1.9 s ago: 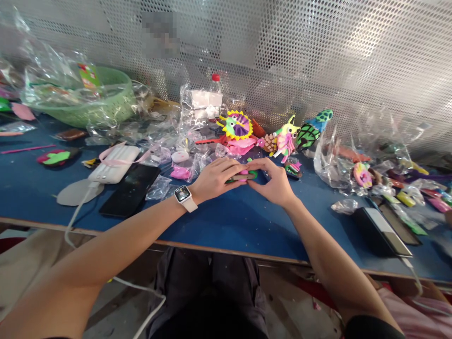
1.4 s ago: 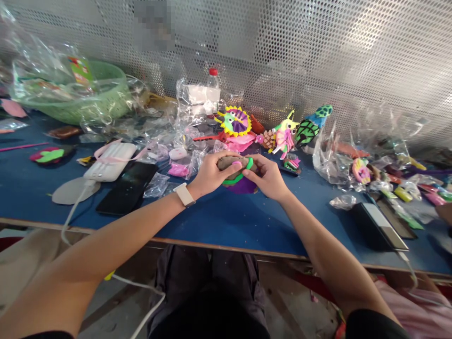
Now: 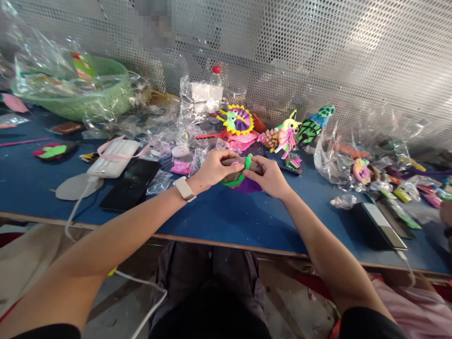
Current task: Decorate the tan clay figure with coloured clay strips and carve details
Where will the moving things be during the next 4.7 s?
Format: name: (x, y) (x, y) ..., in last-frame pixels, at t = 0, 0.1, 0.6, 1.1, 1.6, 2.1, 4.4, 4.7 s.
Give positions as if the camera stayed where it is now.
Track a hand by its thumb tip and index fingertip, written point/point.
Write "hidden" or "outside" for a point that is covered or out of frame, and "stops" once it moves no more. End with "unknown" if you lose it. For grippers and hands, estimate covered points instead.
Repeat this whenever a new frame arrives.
tan clay figure with purple and green decoration: (242, 176) (241, 176) (244, 176) (245, 171) (250, 169) (248, 170) (247, 190) (248, 197)
right hand: (238, 172)/(242, 167) (239, 171)/(242, 166) (241, 169)/(244, 165) (243, 168)/(245, 160) (244, 176)/(244, 168) (247, 173)/(244, 166) (239, 172)/(239, 172) (237, 179)/(235, 177)

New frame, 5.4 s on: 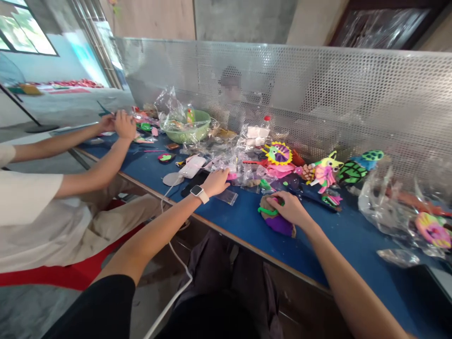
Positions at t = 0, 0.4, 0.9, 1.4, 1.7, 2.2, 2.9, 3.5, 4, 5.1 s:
small plastic bag of pink clay: (231, 176) (241, 171) (275, 179) (275, 184) (274, 184) (272, 186) (270, 180) (269, 175) (269, 181) (236, 176)
small pink clay strip: hidden hidden hidden hidden hidden hidden hidden (284, 184) (287, 187) (301, 189)
left hand: (227, 183)/(228, 174) (239, 174)/(235, 177) (283, 181)/(277, 184) (281, 184)/(269, 189) (281, 183)/(272, 188) (282, 184)/(267, 191) (280, 179)/(267, 185) (275, 175)/(269, 181) (279, 181)/(273, 187) (242, 173)/(241, 174)
right hand: (267, 199)/(267, 200) (271, 191)/(272, 188) (285, 180)/(286, 184) (287, 184)/(279, 185) (284, 187)/(279, 187) (274, 192)/(276, 188) (280, 185)/(279, 186) (288, 182)/(277, 181) (281, 184)/(277, 184) (307, 177)/(291, 191)

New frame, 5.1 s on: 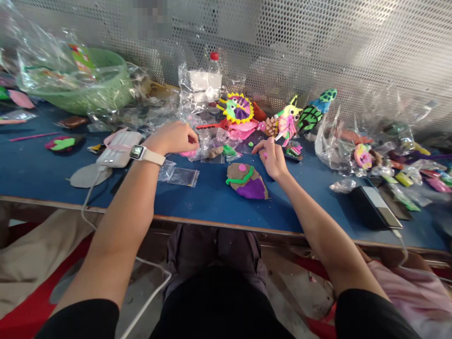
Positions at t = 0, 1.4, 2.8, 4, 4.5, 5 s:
small pink clay strip: (266, 151) (244, 149) (257, 140) (243, 147) stops
left hand: (197, 145)/(196, 147) (244, 151)/(247, 148) (233, 136)/(226, 150) (246, 149)/(242, 148) (249, 153)/(245, 152) (250, 152)/(243, 153)
right hand: (272, 135)/(256, 155) (244, 151)/(243, 151) (261, 136)/(255, 138) (243, 150)/(242, 148) stops

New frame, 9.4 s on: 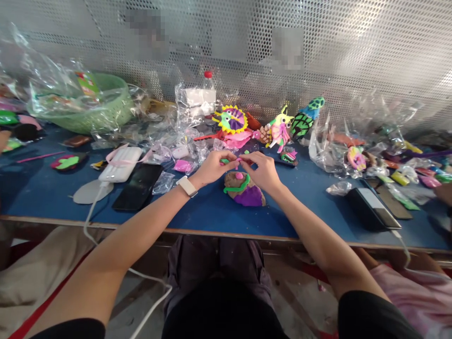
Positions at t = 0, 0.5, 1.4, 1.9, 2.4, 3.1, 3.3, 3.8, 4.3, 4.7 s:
small pink clay strip: (239, 160) (239, 161) (240, 162) (239, 165) (237, 162) (239, 158) (239, 156) (236, 163) (234, 171) (231, 176)
left hand: (245, 163)/(238, 165) (247, 163)/(237, 166) (244, 162)/(235, 167) (246, 161)/(235, 167) (244, 160)/(238, 164) (244, 163)/(238, 159) (240, 156)/(236, 160) (241, 160)/(233, 167) (238, 169)/(234, 170) (235, 178)/(231, 176)
right hand: (239, 162)/(235, 161) (239, 160)/(236, 160) (240, 161)/(239, 161) (240, 161)/(239, 163) (238, 162)/(237, 159) (240, 158)/(241, 158) (237, 161)/(239, 158) (234, 164)/(235, 163) (232, 169)/(238, 169) (232, 177)/(235, 178)

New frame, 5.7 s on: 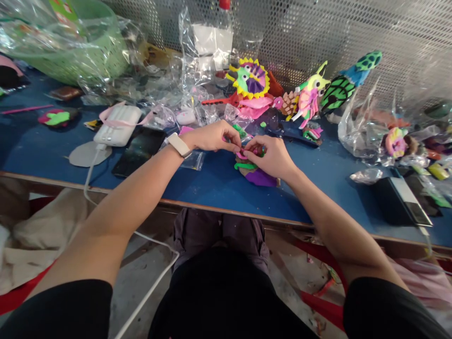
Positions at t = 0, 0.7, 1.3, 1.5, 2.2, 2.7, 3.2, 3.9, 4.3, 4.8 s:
tan clay figure with purple and green decoration: (256, 170) (256, 170) (256, 170) (256, 170) (256, 170) (256, 170) (257, 166) (258, 159) (262, 154) (263, 154)
small pink clay strip: (241, 154) (240, 154) (241, 155) (242, 156) (242, 154) (241, 154) (242, 155) (244, 149) (247, 144) (249, 147)
right hand: (243, 153)/(243, 154) (244, 153)/(245, 153) (249, 158)/(244, 157) (251, 157)/(243, 159) (246, 157)/(242, 162) (244, 160)/(240, 163) (256, 179)/(253, 153) (254, 158)/(255, 149) (249, 148)/(267, 147) (249, 143)/(262, 145)

